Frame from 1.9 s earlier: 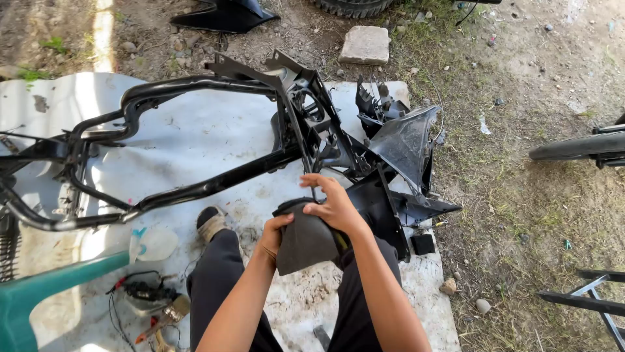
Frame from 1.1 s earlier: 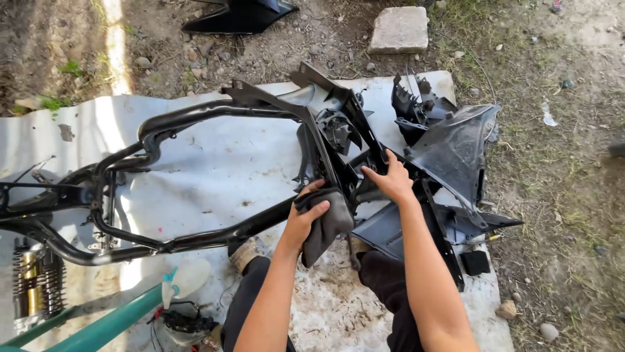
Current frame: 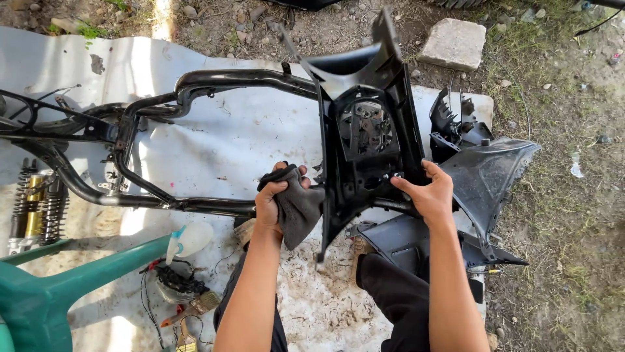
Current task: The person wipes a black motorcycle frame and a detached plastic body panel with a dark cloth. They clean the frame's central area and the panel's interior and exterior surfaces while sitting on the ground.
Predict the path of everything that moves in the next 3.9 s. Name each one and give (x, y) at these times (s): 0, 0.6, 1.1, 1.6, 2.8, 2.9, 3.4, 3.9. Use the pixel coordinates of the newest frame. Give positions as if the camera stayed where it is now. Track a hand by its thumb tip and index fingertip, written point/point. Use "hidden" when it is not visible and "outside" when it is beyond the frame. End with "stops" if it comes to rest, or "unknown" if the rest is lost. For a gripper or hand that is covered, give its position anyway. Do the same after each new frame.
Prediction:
dark gray cloth: (298, 205) (294, 193) (321, 204) (345, 221) (322, 196) (324, 197) (320, 188) (339, 210)
black plastic body panel with oval opening: (366, 152) (359, 137) (350, 137) (347, 130) (336, 138) (338, 136) (348, 138) (363, 132)
left hand: (283, 185)/(283, 173) (301, 193)/(297, 183) (330, 206)/(320, 189) (355, 223)/(348, 206) (333, 194)/(321, 186) (333, 196)/(325, 188) (332, 185)/(320, 178) (349, 214)/(344, 200)
right hand: (394, 179)/(407, 167) (373, 170)/(392, 159) (384, 162)/(366, 163) (381, 153)/(357, 158) (375, 157)/(352, 161) (379, 156)/(357, 162) (387, 164)/(366, 172) (398, 166)/(377, 171)

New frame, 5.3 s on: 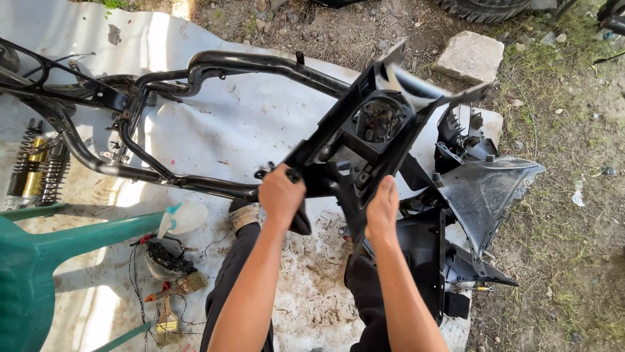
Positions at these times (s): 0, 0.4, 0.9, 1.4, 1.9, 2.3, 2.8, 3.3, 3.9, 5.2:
dark gray cloth: (294, 180) (282, 180) (292, 184) (344, 212) (360, 210) (348, 190) (357, 201) (332, 181) (318, 176) (320, 205)
black plastic body panel with oval opening: (363, 147) (370, 145) (347, 148) (363, 143) (351, 143) (318, 151) (352, 144) (324, 144) (311, 148) (319, 154)
left hand: (301, 175)/(291, 172) (290, 179)/(278, 174) (302, 179)/(284, 174) (349, 219)/(350, 202) (367, 214)/(367, 195) (356, 193)/(347, 171) (358, 205)/(360, 185) (339, 178)/(332, 163) (328, 169)/(320, 160) (327, 185)/(324, 173)
right hand: (390, 178)/(384, 173) (399, 177)/(387, 176) (373, 176)/(369, 194) (406, 175)/(382, 180) (408, 179)/(374, 166) (375, 190)/(348, 176) (400, 187)/(380, 168) (366, 190)/(346, 174) (351, 189)/(336, 177) (361, 191)/(350, 176)

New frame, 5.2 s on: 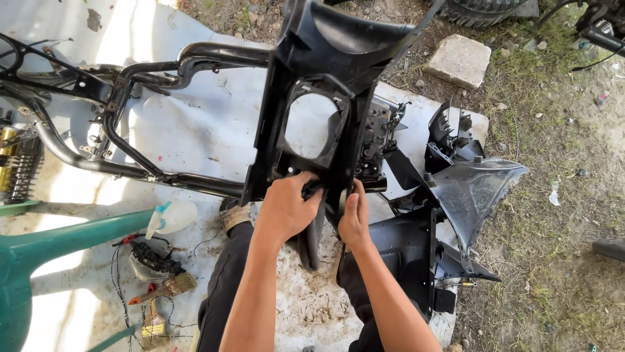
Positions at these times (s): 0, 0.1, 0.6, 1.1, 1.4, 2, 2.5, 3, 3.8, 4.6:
dark gray cloth: (312, 210) (319, 189) (338, 200) (344, 214) (315, 199) (253, 207) (167, 247) (145, 247) (144, 231) (172, 240)
black plastic body panel with oval opening: (311, 156) (317, 150) (364, 136) (358, 138) (332, 139) (277, 126) (150, 156) (116, 192) (127, 168) (129, 170)
left hand: (320, 190)/(317, 177) (327, 183)/(325, 171) (345, 197)/(342, 183) (353, 205)/(347, 197) (311, 173)/(303, 170) (246, 183)/(239, 180) (139, 229)/(137, 228) (144, 237)/(128, 239) (147, 231)/(125, 216) (184, 238)/(175, 223)
right hand: (353, 195)/(342, 179) (363, 186)/(352, 172) (398, 172)/(382, 165) (382, 174)/(375, 168) (363, 173)/(358, 174) (316, 163)/(314, 167) (204, 167)/(202, 172) (167, 186)/(175, 193) (174, 170)/(182, 179) (169, 175)/(175, 181)

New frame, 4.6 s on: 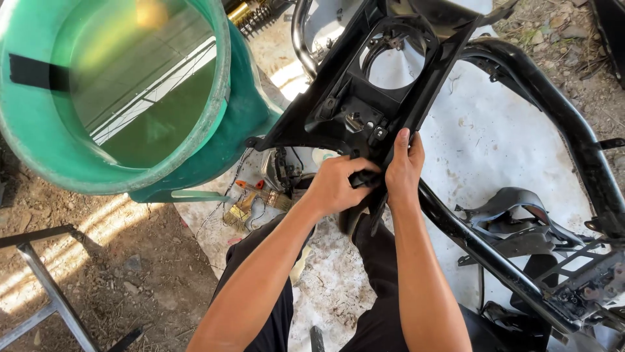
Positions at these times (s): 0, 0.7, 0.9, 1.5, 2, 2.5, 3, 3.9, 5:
dark gray cloth: (362, 181) (345, 145) (350, 161) (335, 141) (326, 144) (329, 147) (341, 136) (356, 148) (357, 141)
black plastic body panel with oval opening: (377, 96) (376, 95) (377, 96) (375, 97) (379, 98) (386, 97) (368, 111) (366, 113) (357, 117)
left hand: (372, 188)/(376, 171) (356, 137)/(353, 122) (361, 165)/(362, 150) (340, 137)/(339, 123) (331, 140)/(331, 124) (335, 147)/(333, 129) (346, 137)/(346, 117) (355, 157)/(365, 139) (360, 156)/(375, 142)
right hand: (406, 128)/(395, 134) (401, 130)/(391, 137) (405, 131)/(398, 146) (401, 132)/(393, 138) (402, 130)/(397, 147) (405, 132)/(399, 141) (385, 146)/(388, 146) (396, 146)/(391, 146) (401, 148)/(390, 143)

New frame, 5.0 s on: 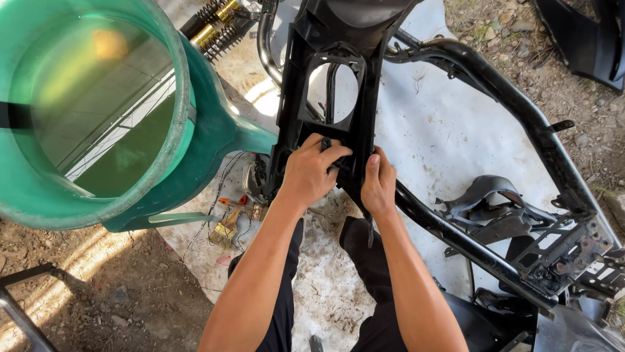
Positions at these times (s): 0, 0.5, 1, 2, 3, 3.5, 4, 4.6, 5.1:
dark gray cloth: (330, 151) (332, 147) (332, 156) (300, 146) (309, 162) (302, 159) (300, 149) (308, 165) (296, 153)
black plastic body panel with oval opening: (328, 127) (319, 122) (322, 124) (373, 111) (397, 109) (343, 138) (342, 144) (341, 148) (333, 158)
left hand: (335, 165)/(347, 150) (331, 164)/(347, 145) (337, 159)/(337, 145) (306, 145)/(298, 133) (309, 169)/(309, 155) (303, 149)/(300, 132) (303, 140)/(297, 128) (310, 164)/(307, 150) (294, 132)/(286, 124)
right hand: (373, 152)/(364, 148) (368, 150)/(360, 143) (358, 156)/(356, 148) (392, 149)/(389, 148) (411, 150)/(409, 152) (384, 164)/(379, 156) (386, 170)/(383, 158) (383, 172)/(381, 161) (381, 181)/(381, 167)

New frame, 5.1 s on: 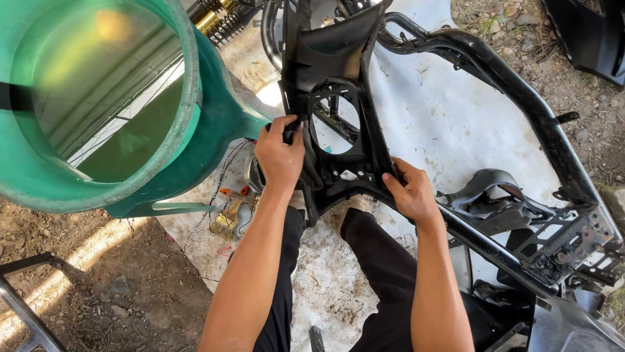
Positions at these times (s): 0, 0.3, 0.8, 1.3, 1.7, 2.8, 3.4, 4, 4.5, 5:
dark gray cloth: (301, 147) (306, 143) (333, 179) (341, 150) (349, 159) (436, 187) (488, 250) (526, 251) (503, 253) (530, 241)
black plastic body panel with oval opening: (337, 152) (342, 151) (381, 126) (386, 128) (398, 130) (461, 148) (491, 207) (509, 202) (490, 210) (482, 194)
left hand: (299, 125)/(291, 117) (311, 138)/(305, 127) (338, 174)/(337, 163) (346, 130)/(340, 122) (360, 146)/(358, 137) (443, 190)/(449, 176) (500, 245)/(508, 239) (533, 250)/(545, 247) (506, 252)/(514, 248) (530, 258)/(535, 254)
right hand: (385, 174)/(384, 161) (390, 173)/(391, 160) (416, 160)/(412, 155) (422, 165)/(419, 157) (432, 165)/(429, 156) (505, 202)/(485, 200) (527, 247)/(517, 243) (531, 248)/(522, 247) (502, 250)/(501, 260) (471, 237)/(492, 233)

